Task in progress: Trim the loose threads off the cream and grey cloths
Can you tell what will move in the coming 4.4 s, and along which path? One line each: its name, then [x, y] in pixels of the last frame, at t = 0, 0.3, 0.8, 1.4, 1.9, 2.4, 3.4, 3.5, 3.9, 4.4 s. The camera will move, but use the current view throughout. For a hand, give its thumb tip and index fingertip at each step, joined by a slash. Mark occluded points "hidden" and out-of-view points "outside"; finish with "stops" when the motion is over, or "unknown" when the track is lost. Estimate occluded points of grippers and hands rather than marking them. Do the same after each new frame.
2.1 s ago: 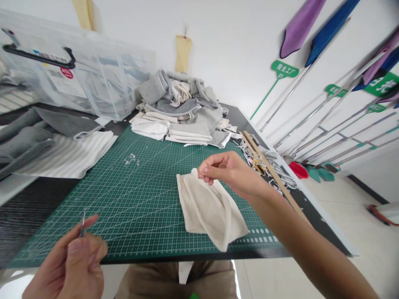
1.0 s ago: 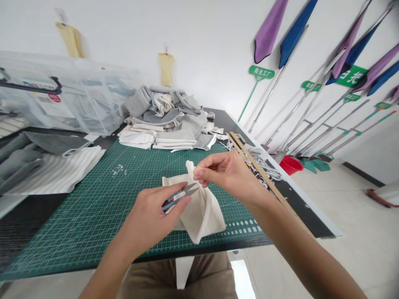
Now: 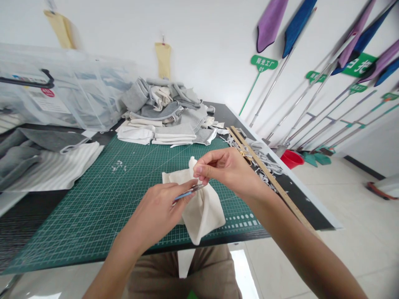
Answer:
blue-handled thread snips: [189, 193] [188, 192] [188, 191] [133, 220] [99, 237] [100, 237] [100, 237] [101, 237] [116, 218] [166, 158]
left hand: [191, 195]/[199, 183] [192, 195]/[198, 182] [192, 194]/[196, 182] [142, 220]/[143, 209] [106, 235]/[107, 224] [109, 235]/[109, 221] [108, 236]/[109, 224] [108, 236]/[109, 224] [119, 220]/[123, 210] [172, 157]/[172, 158]
right hand: [192, 172]/[195, 174] [191, 173]/[194, 174] [190, 171]/[194, 172] [187, 153]/[192, 157] [105, 144]/[114, 148] [112, 148]/[102, 152] [147, 141]/[139, 141] [173, 151]/[168, 150] [191, 177]/[187, 174] [173, 179]/[171, 169]

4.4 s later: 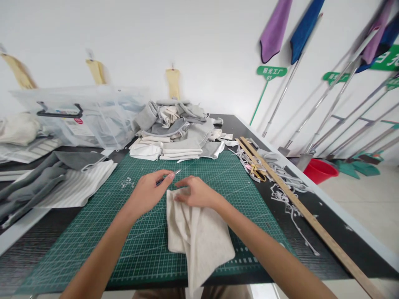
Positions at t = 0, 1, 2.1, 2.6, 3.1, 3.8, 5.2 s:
blue-handled thread snips: [168, 177] [170, 187] [170, 198] stops
cream cloth: [196, 233] [196, 226] [196, 225] [193, 224] [195, 226] [196, 229] [197, 232]
left hand: [173, 176]/[174, 176] [173, 186]/[178, 185] [173, 203]/[178, 194] [173, 205]/[178, 197] [172, 207]/[178, 197] [173, 206]/[179, 196] [173, 203]/[179, 197]
right hand: [176, 199]/[174, 187] [179, 203]/[179, 195] [181, 200]/[183, 196] [182, 196]/[183, 194] [182, 196]/[184, 197] stops

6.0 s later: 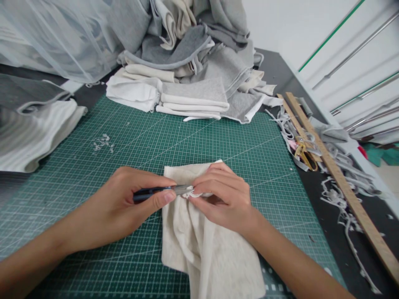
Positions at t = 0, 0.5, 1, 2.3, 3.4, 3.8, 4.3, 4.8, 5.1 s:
blue-handled thread snips: [163, 192] hidden hidden [169, 185] [170, 187] [174, 191] [171, 196] [158, 176] [164, 179]
cream cloth: [208, 236] [209, 237] [210, 239] [213, 248] [204, 257] [205, 262] [202, 259] [202, 249] [201, 248]
right hand: [190, 192]/[195, 198] [183, 197]/[189, 189] [189, 193]/[185, 192] [187, 205]/[187, 205] [194, 203]/[200, 205] [182, 222]/[175, 214] [174, 203]/[180, 209] [172, 206]/[179, 203] [172, 205]/[180, 204]

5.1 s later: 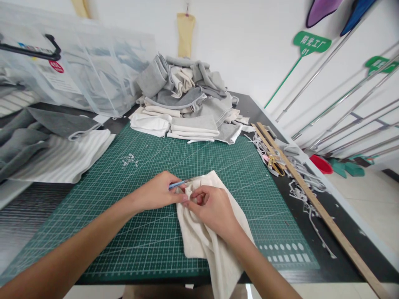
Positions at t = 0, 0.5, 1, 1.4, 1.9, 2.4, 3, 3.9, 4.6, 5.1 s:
blue-handled thread snips: [181, 183] [182, 186] [182, 184] [182, 186] [181, 186] [187, 206] [189, 206] [189, 203] [185, 202] [169, 196]
cream cloth: [211, 229] [211, 226] [211, 227] [210, 227] [208, 223] [207, 220] [203, 216] [204, 217] stops
left hand: [188, 198]/[178, 199] [191, 199]/[188, 202] [191, 200]/[186, 200] [192, 197]/[189, 200] [179, 186]/[185, 183] [185, 212]/[188, 202] [190, 212]/[194, 196] [190, 210]/[195, 198] [182, 209]/[188, 200] unknown
right hand: [187, 201]/[192, 201] [189, 202]/[191, 204] [191, 201]/[188, 201] [193, 198]/[190, 200] [198, 195]/[195, 199] stops

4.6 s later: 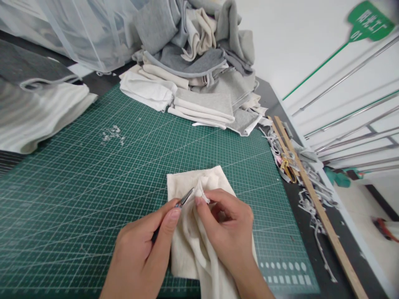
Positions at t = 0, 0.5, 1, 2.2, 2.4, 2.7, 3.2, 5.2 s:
blue-handled thread snips: [181, 204] [160, 197] [132, 186] [178, 205] [177, 205] [177, 204] [173, 202] [129, 185]
cream cloth: [206, 233] [208, 234] [214, 241] [211, 235] [211, 234] [211, 235] [211, 236] [212, 241]

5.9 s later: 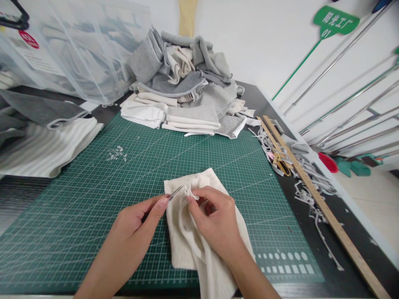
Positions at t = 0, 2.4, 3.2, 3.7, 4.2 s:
blue-handled thread snips: [170, 198] [143, 203] [173, 202] stops
left hand: [171, 201]/[174, 199] [154, 208]/[155, 198] [172, 206]/[176, 197] [172, 208]/[176, 202] [170, 208]/[175, 207]

